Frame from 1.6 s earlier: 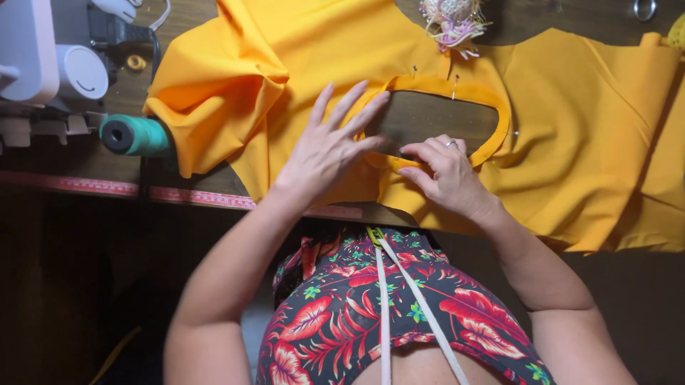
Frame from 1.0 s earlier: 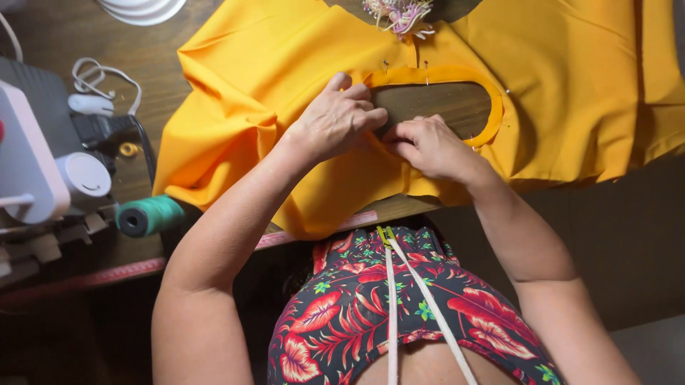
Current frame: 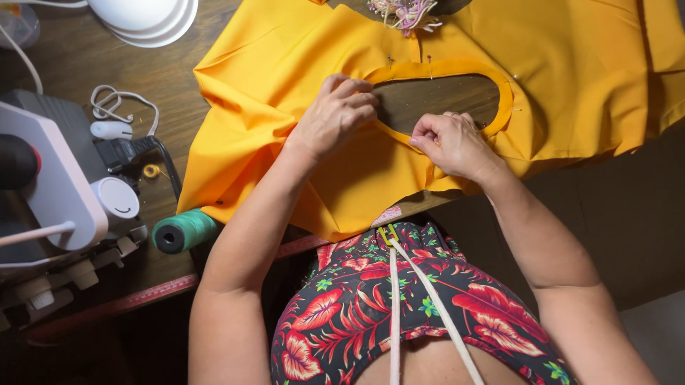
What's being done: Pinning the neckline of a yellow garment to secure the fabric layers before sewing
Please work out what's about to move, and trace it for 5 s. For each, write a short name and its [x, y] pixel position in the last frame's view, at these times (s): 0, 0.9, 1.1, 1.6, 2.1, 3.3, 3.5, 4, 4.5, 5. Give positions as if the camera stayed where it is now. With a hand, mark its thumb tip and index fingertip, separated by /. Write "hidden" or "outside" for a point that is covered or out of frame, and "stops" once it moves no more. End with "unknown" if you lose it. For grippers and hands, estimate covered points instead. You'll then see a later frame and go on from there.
yellow garment with pinned neckline: [423, 160] [420, 170] [418, 172] [422, 169] [420, 171] [418, 178] stops
left hand: [381, 123]/[369, 118] [366, 124]/[357, 118] [362, 120]/[357, 120] [369, 127]/[354, 118] [366, 129]/[358, 131] [378, 115]/[379, 122] [391, 114]/[399, 109] [380, 116]/[367, 120] [368, 121]/[369, 127] [368, 132]/[374, 127]
right hand: [415, 142]/[417, 141] [389, 150]/[388, 141] [387, 153]/[386, 147] [393, 161]/[396, 156] [391, 166]/[396, 159] [390, 161]/[393, 156] [386, 161]/[393, 156] [383, 148]/[387, 144] [383, 147]/[385, 145] [397, 165]/[406, 167]

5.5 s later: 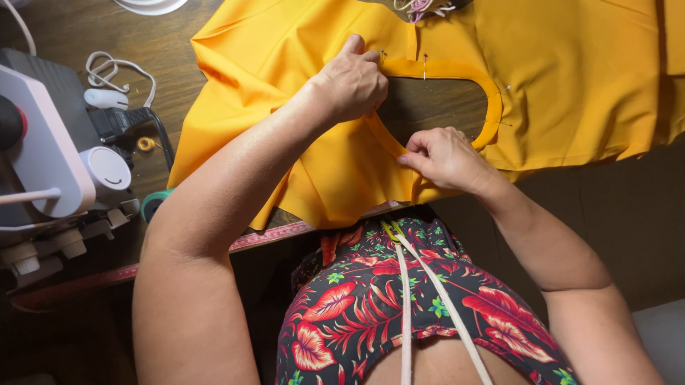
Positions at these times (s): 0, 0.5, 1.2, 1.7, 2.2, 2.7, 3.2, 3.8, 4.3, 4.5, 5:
yellow garment with pinned neckline: [417, 171] [420, 172] [420, 169] [427, 165] [428, 162] [448, 163] [464, 161] [463, 160] [465, 155] stops
left hand: [373, 103]/[369, 102] [370, 108]/[366, 109] [377, 137]/[379, 146] [377, 130]/[374, 143] [379, 133]/[374, 141] [411, 148]/[415, 170] [409, 155]/[414, 174] [408, 154]/[413, 172] [387, 142]/[387, 153] stops
right hand: [400, 158]/[412, 160] [402, 169]/[423, 165] [403, 169]/[404, 165] [410, 169]/[419, 166] [408, 162]/[411, 152] [398, 136]/[381, 133] [376, 147]/[381, 136] [381, 143]/[376, 133] [368, 123]/[369, 115] [361, 130]/[367, 112] [365, 107]/[364, 100]

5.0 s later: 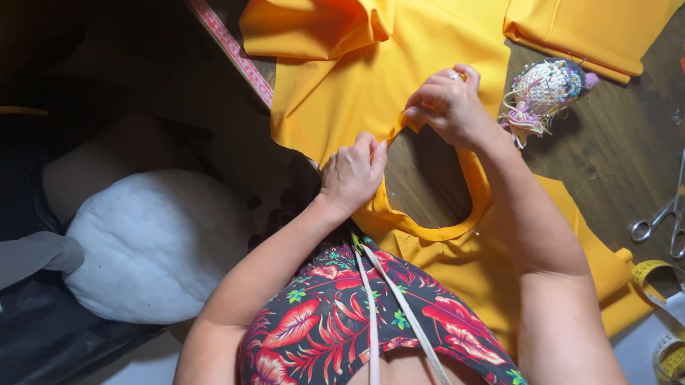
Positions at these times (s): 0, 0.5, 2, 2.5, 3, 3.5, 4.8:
yellow garment with pinned neckline: [400, 222] [401, 223] [393, 199] [391, 200] [390, 196] [387, 195] [389, 188]
left hand: [385, 145]/[372, 153] [382, 142]/[372, 146] [354, 163]/[381, 107] [374, 128]/[409, 88] [395, 127]/[387, 131] [387, 129]/[380, 128] [393, 147]/[395, 124]
right hand: [405, 114]/[411, 111] [403, 107]/[416, 108] [362, 197]/[377, 176] [355, 179]/[392, 164] [355, 178]/[386, 159] [355, 176]/[387, 155] [542, 109]/[559, 104]

